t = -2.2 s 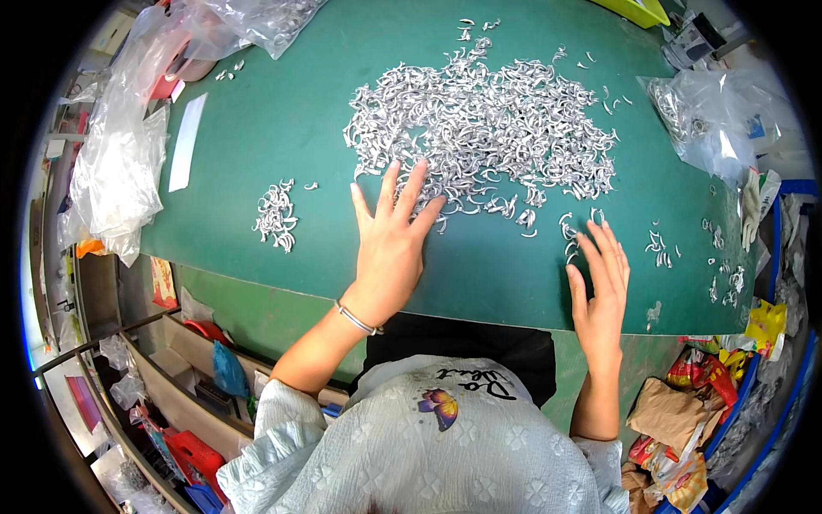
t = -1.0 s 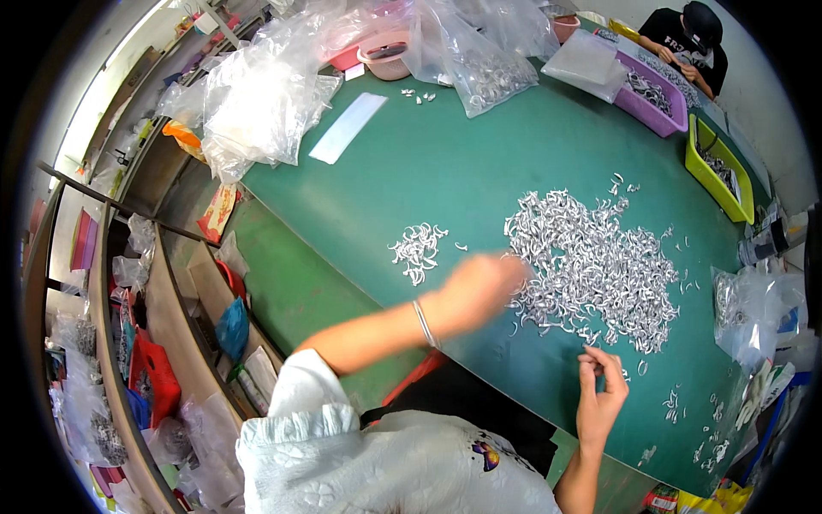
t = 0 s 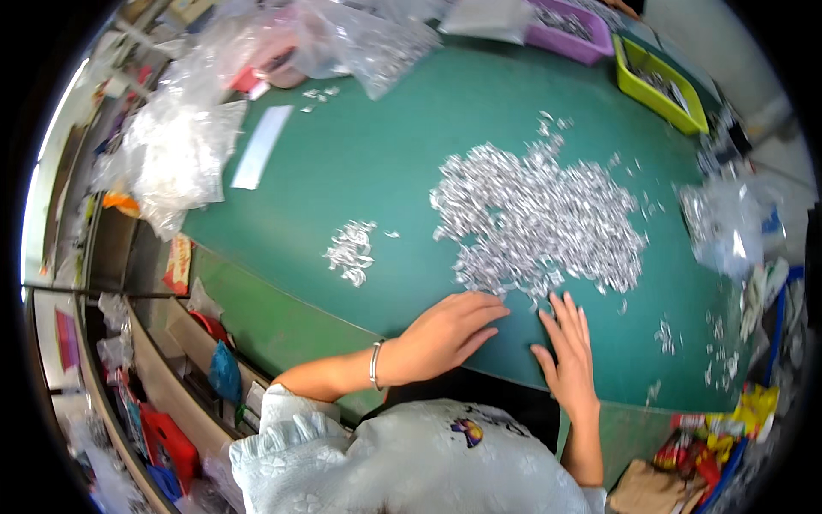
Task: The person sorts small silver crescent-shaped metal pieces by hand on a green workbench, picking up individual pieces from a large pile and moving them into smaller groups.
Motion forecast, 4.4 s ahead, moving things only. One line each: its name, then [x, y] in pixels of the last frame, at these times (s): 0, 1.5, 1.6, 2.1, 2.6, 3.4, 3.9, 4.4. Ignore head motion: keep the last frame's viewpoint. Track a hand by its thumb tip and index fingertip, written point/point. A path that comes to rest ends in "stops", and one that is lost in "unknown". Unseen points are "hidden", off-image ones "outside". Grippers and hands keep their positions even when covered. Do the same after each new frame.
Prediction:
left hand: [489, 329]/[507, 305] [513, 333]/[531, 314] [516, 332]/[532, 314] [515, 353]/[535, 342] [518, 361]/[540, 343] [532, 347]/[563, 336] [531, 336]/[545, 332] [503, 342]/[515, 331]
right hand: [537, 345]/[549, 308] [581, 348]/[589, 332] [573, 339]/[581, 325] [569, 343]/[576, 337] [561, 344]/[568, 332] [552, 365]/[564, 347] [559, 364]/[570, 353] [527, 359]/[534, 345]

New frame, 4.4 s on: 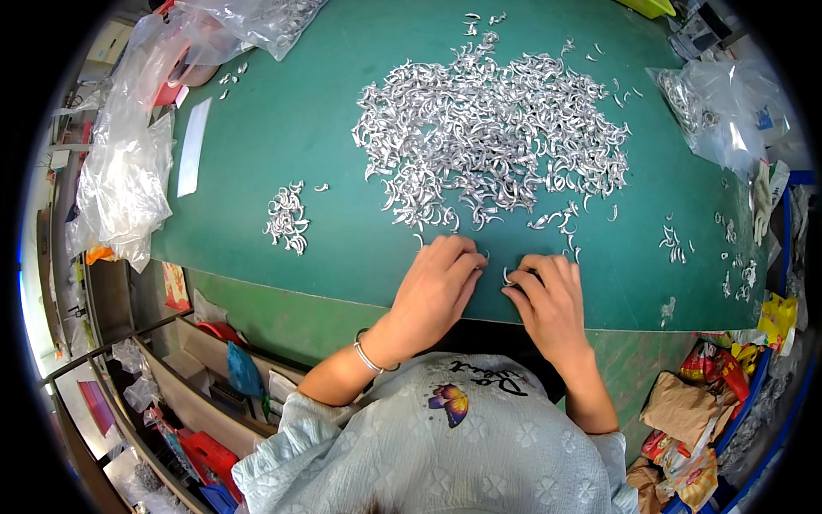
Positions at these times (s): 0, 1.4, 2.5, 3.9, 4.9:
left hand: [475, 278]/[484, 263] [472, 292]/[486, 277] [489, 295]/[508, 274] [456, 287]/[468, 270] [474, 286]/[486, 268]
right hand: [508, 292]/[512, 275] [529, 267]/[531, 254] [535, 274]/[536, 251] [526, 288]/[531, 241] [552, 262]/[544, 241]

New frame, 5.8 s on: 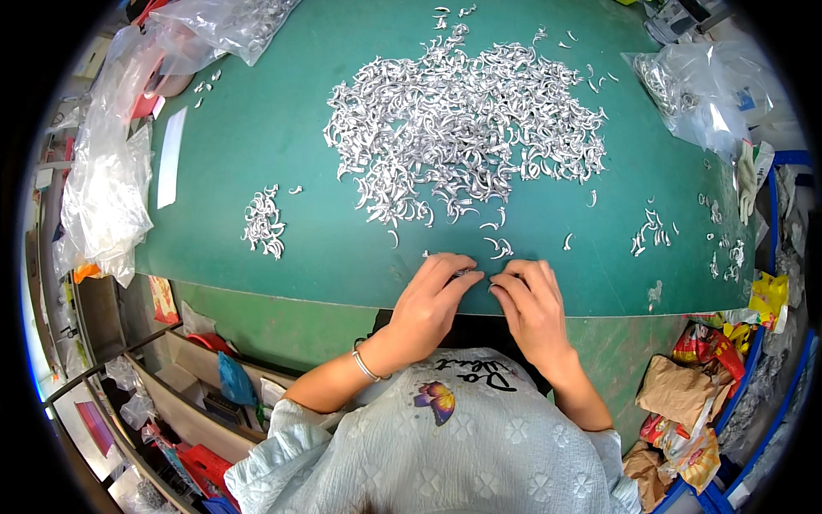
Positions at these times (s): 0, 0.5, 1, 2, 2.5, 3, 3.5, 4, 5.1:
left hand: [457, 291]/[476, 271] [473, 301]/[479, 275] [484, 312]/[501, 289] [464, 300]/[469, 284] [453, 291]/[456, 276] [449, 286]/[450, 273] [441, 287]/[447, 271] [448, 287]/[452, 274] [464, 293]/[473, 268]
right hand: [494, 291]/[497, 279] [511, 285]/[513, 268] [547, 259]/[547, 245] [480, 290]/[479, 272] [508, 274]/[512, 256] [487, 269]/[490, 254] [607, 236]/[617, 236] [560, 211]/[562, 210] [501, 225]/[496, 212]

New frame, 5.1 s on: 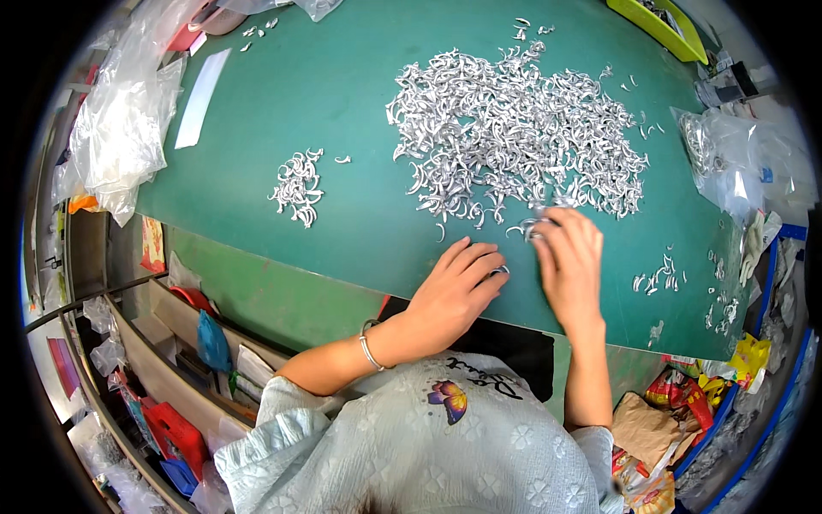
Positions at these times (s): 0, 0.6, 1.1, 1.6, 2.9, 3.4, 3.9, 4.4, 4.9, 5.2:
small cluster of silver crescent pieces: hidden hidden hidden hidden [581, 235] [581, 228] [547, 259] stops
right hand: [538, 241]/[538, 228] [538, 245]/[548, 228] [528, 232]/[531, 215] [537, 226]/[541, 212] [561, 279]/[565, 275] [550, 265]/[570, 232] [592, 269]/[600, 255] [571, 285]/[582, 270] [553, 296]/[568, 275] [539, 299]/[558, 275]

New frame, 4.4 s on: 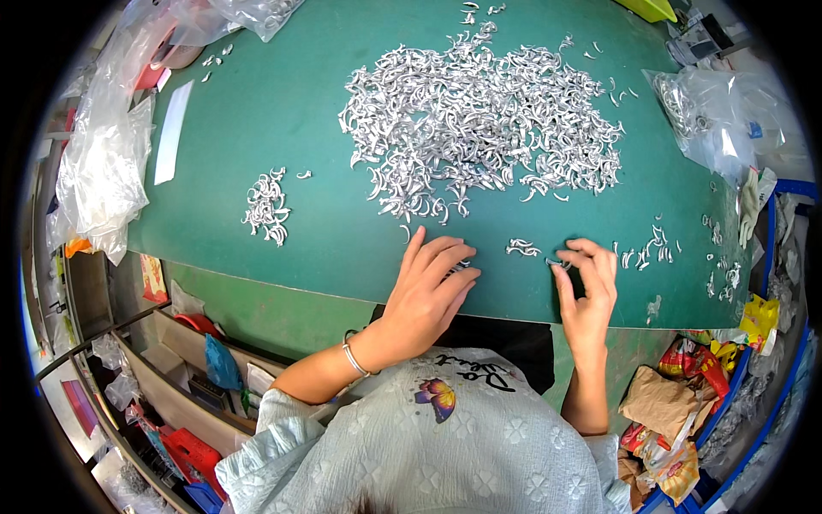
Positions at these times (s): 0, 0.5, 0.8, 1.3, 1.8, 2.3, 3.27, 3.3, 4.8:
small silver crescent metal piece: hidden hidden hidden hidden [523, 280] [501, 273] [502, 285] [502, 285] [506, 333]
left hand: [464, 289]/[476, 276] [463, 291]/[475, 279] [465, 292]/[477, 280] [462, 291]/[474, 280] [506, 295]/[514, 276] [488, 304]/[496, 293] [482, 286]/[493, 279] [482, 287]/[493, 278] [495, 333]/[516, 326]
right hand: [555, 269]/[564, 252] [538, 282]/[551, 260] [523, 288]/[538, 261] [530, 288]/[541, 268] [546, 283]/[549, 275] [525, 287]/[515, 265] [499, 297]/[511, 285] [499, 298]/[512, 286] [509, 340]/[514, 332]

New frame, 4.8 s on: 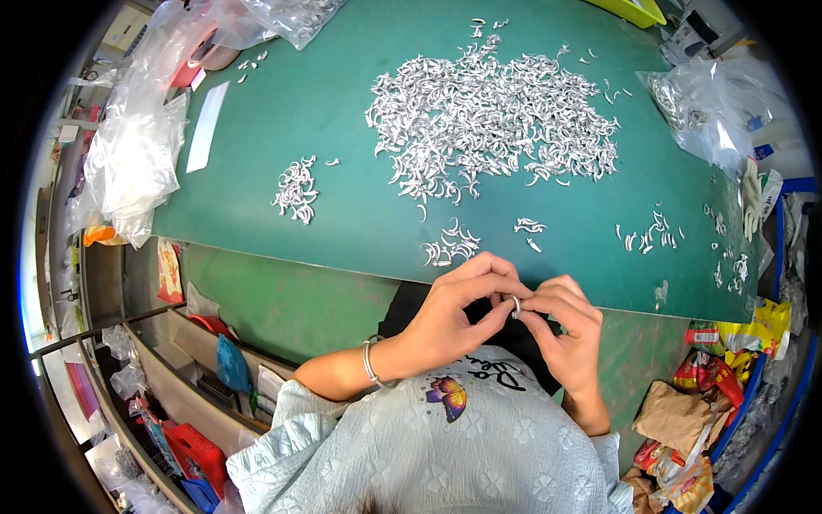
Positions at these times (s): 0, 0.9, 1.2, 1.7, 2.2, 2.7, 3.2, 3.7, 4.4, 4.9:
small silver crescent metal piece: [515, 306] [527, 343] [535, 345] [526, 344] [530, 328] [512, 314] [499, 304] [490, 298] [496, 311] [497, 317]
left hand: [505, 306]/[525, 296] [513, 340]/[527, 330] [521, 340]/[533, 332] [510, 339]/[521, 335] [514, 327]/[521, 322] [436, 333]/[434, 329] [438, 345]/[445, 337] [457, 342]/[463, 333] [464, 305]/[461, 312] [464, 293]/[465, 273]
right hand: [518, 315]/[523, 304] [524, 348]/[530, 343] [529, 349]/[535, 342] [524, 349]/[536, 342] [520, 332]/[533, 328] [501, 326]/[505, 332] [475, 321]/[479, 320] [488, 301]/[494, 298] [493, 316]/[497, 313] [495, 323]/[501, 325]

